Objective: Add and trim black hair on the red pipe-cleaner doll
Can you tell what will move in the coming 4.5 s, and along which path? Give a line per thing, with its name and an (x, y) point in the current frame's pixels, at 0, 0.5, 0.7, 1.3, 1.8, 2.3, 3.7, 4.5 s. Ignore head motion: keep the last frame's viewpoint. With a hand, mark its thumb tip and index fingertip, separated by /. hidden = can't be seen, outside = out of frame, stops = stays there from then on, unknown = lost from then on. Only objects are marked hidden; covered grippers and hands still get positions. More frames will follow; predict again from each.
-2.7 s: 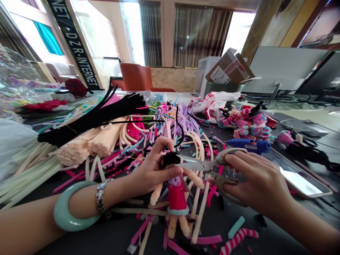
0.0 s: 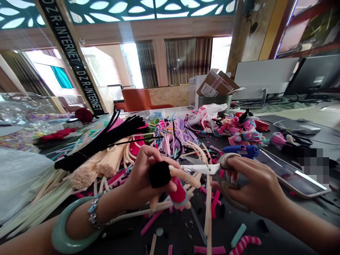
red pipe-cleaner doll with black hair: (175, 188) (171, 187) (172, 186) (175, 190) (174, 203) (174, 204) (177, 209) (178, 212)
scissors with beige handles: (212, 169) (211, 168) (208, 163) (208, 181) (218, 204) hidden hidden hidden
left hand: (175, 187)/(160, 164) (175, 179)/(169, 158) (176, 176)/(172, 158) (180, 174)/(178, 161) (183, 189)/(182, 169) (182, 188)/(182, 171) (181, 186)/(184, 177) (181, 191)/(183, 183)
right hand: (219, 177)/(223, 170) (217, 178)/(222, 171) (215, 174)/(219, 166) (215, 184)/(212, 178) (187, 180)/(184, 169) (182, 180)/(179, 172) (188, 182)/(185, 177) (188, 172)/(184, 177)

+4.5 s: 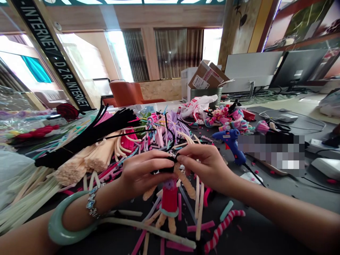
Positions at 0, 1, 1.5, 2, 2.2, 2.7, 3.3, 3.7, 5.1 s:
red pipe-cleaner doll with black hair: (169, 195) (170, 198) (172, 197) (180, 191) (181, 193) (179, 192) (166, 175) (155, 155) (157, 156)
scissors with beige handles: hidden hidden hidden hidden hidden hidden (201, 167) (198, 167) (189, 131)
left hand: (173, 176)/(174, 167) (174, 183)/(171, 170) (178, 182)/(172, 161) (185, 182)/(183, 170) (186, 179)/(185, 164) (182, 171)/(182, 156) (167, 156)/(169, 143) (153, 136)/(155, 122) (160, 146)/(150, 133)
right hand: (179, 158)/(176, 163) (180, 159)/(182, 165) (181, 159)/(184, 164) (184, 152)/(188, 159) (184, 154)/(188, 160) (183, 157)/(186, 162) (215, 175)/(220, 169) (217, 179)/(217, 168) (202, 170)/(190, 156)

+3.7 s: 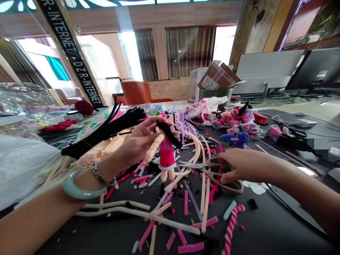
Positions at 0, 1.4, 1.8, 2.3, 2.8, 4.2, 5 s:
red pipe-cleaner doll with black hair: (166, 152) (167, 153) (180, 167) (185, 166) (186, 166) (170, 154) (170, 157)
scissors with beige handles: (205, 167) (198, 132) (217, 132) (208, 136) (209, 137) (201, 146) (194, 145)
left hand: (165, 134)/(167, 122) (170, 144)/(162, 132) (179, 164)/(179, 151) (186, 166)/(188, 159) (184, 164)/(197, 153) (170, 140)/(169, 129) (171, 145)/(171, 132)
right hand: (222, 180)/(224, 169) (209, 168)/(199, 155) (197, 155)/(204, 152) (194, 161)/(195, 158) (196, 161)/(201, 164) (195, 160)/(199, 155) (193, 160)/(202, 147)

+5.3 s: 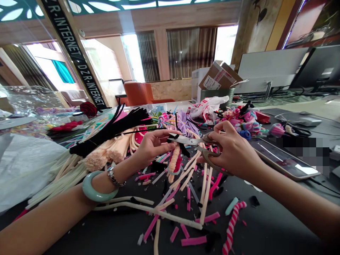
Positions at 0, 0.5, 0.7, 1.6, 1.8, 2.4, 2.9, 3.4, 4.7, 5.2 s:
scissors with beige handles: (197, 142) (197, 142) (197, 142) (194, 143) (207, 134) (201, 141) (202, 156) (198, 155) stops
left hand: (178, 146)/(181, 134) (180, 144)/(179, 134) (181, 146)/(179, 134) (184, 150)/(181, 137) (183, 148)/(181, 136) (177, 141)/(173, 129) (179, 148)/(180, 132) (177, 145)/(181, 137) (174, 147)/(170, 134) (180, 159)/(176, 145)
right hand: (199, 154)/(206, 143) (199, 153)/(207, 142) (202, 153)/(209, 140) (196, 152)/(206, 150) (199, 147)/(214, 144) (203, 149)/(211, 137) (204, 160)/(207, 155) (200, 157)/(201, 154) (231, 147)/(245, 151) unknown

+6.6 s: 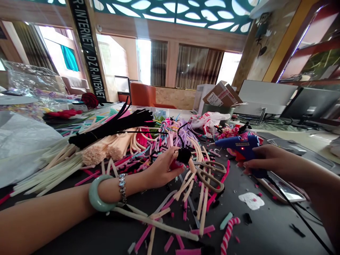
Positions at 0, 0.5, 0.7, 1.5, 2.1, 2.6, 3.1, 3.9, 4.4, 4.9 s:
red pipe-cleaner doll with black hair: (178, 161) (178, 158) (180, 161) (181, 167) (178, 163) stops
blue hot glue gun: (242, 145) (247, 144) (248, 144) (230, 152) (222, 150) (220, 152) (223, 150) (221, 153) stops
left hand: (183, 167)/(183, 154) (182, 163)/(181, 149) (181, 166)/(184, 153) (181, 172)/(185, 164) stops
right hand: (242, 162)/(242, 165) (247, 163)/(242, 166) (248, 165)/(243, 165) (234, 167)/(233, 171) (222, 161)/(221, 170) (217, 164)/(220, 168) (220, 161)/(223, 168) (217, 168)/(217, 167) (217, 165)/(225, 173) (218, 163)/(228, 173)

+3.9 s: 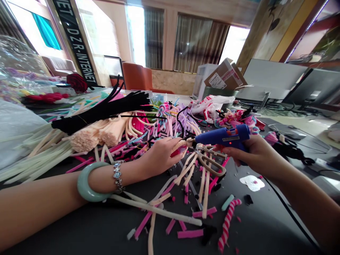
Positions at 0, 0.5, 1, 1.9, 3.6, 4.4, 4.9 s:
blue hot glue gun: (227, 136) (227, 137) (227, 136) (230, 134) (233, 136) (233, 134) (234, 132)
right hand: (221, 152)/(220, 151) (222, 149)/(228, 157) (222, 147)/(232, 157) (224, 145)/(235, 159) (228, 146)/(232, 157) (228, 145)/(230, 155) (229, 140)/(231, 155)

